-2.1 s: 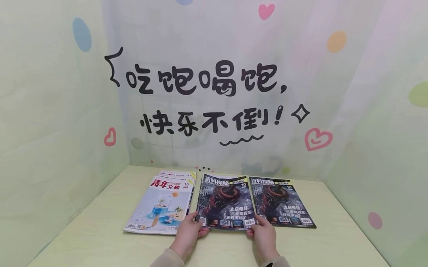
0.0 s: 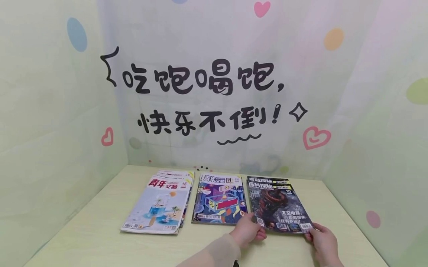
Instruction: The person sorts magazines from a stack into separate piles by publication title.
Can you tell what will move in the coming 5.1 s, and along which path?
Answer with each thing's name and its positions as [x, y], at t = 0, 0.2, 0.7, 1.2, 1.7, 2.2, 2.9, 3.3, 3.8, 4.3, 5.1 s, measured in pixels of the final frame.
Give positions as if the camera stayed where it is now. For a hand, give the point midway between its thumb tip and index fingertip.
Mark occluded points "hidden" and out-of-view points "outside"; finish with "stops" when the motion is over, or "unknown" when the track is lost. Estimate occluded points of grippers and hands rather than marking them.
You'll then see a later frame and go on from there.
left hand: [249, 219] [251, 220] [248, 222] [242, 218] [209, 208] [190, 210] [191, 213] stops
right hand: [304, 225] [305, 225] [306, 226] [295, 219] [266, 213] [245, 213] [239, 218] stops

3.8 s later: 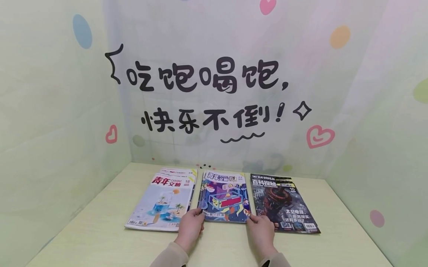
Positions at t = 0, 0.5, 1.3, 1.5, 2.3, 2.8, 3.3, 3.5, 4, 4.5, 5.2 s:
purple cartoon-cover magazine: [224, 196] [224, 196] [223, 197] [223, 198] [223, 203] [223, 203] [223, 205] [223, 205] [223, 203] [217, 196] [172, 198]
left hand: [195, 210] [195, 212] [194, 214] [192, 213] [192, 218] [192, 218] [193, 217] [193, 217] [193, 217] [181, 211] [141, 213]
right hand: [241, 215] [241, 215] [243, 215] [242, 216] [241, 221] [241, 221] [241, 220] [241, 221] [242, 219] [231, 214] [192, 214]

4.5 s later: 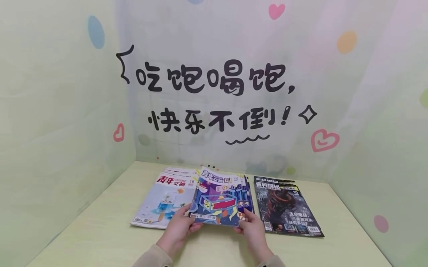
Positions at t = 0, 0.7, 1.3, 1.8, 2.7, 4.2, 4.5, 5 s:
purple cartoon-cover magazine: [221, 197] [176, 197] [167, 202] stops
left hand: [186, 210] [146, 211] [130, 215] [128, 217] [178, 204] [199, 213] [199, 209] [199, 208]
right hand: [235, 215] [197, 213] [179, 218] [175, 224] [212, 215] [243, 215] stops

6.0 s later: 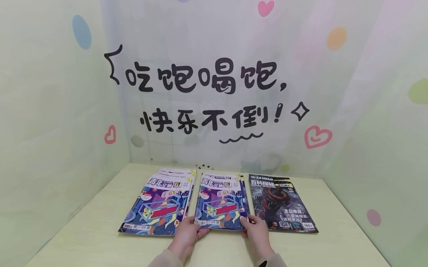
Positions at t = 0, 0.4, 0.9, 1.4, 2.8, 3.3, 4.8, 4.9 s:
purple cartoon-cover magazine: [219, 201] [220, 202] [220, 203] [221, 201] [172, 199] [162, 203] [155, 209] [155, 209]
left hand: [191, 220] [192, 220] [191, 217] [191, 216] [140, 215] [124, 220] [116, 217] [121, 213]
right hand: [238, 216] [239, 219] [239, 220] [240, 218] [196, 215] [180, 218] [174, 227] [178, 226]

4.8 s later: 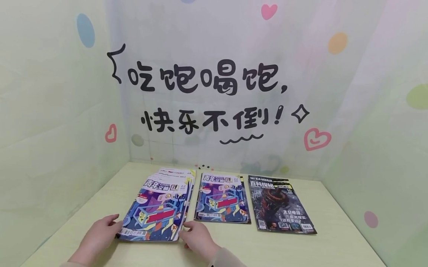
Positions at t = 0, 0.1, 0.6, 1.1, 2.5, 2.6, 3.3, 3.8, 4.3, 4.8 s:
left hand: [116, 216] [121, 212] [168, 204] [188, 206] [194, 215] [194, 215] [192, 211] [192, 211] [191, 216] [190, 217]
right hand: [174, 227] [178, 226] [203, 216] [224, 212] [235, 214] [235, 214] [236, 213] stops

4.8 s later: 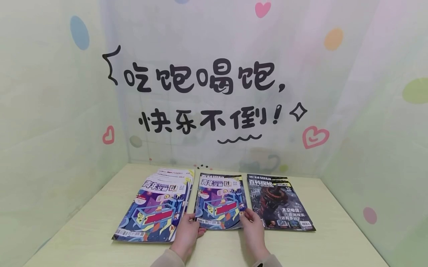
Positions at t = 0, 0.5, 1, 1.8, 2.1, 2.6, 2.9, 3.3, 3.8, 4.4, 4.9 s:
purple cartoon-cover magazine: [219, 202] [220, 202] [220, 203] [219, 203] [220, 203] [221, 206] [221, 207] [221, 206] [216, 202] [188, 203] [164, 207]
left hand: [189, 217] [189, 217] [190, 218] [190, 218] [190, 217] [191, 217] [191, 218] [191, 218] [185, 217] [152, 217] [127, 221]
right hand: [237, 211] [238, 213] [236, 214] [237, 212] [237, 216] [240, 219] [240, 220] [240, 220] [236, 218] [207, 219] [184, 220]

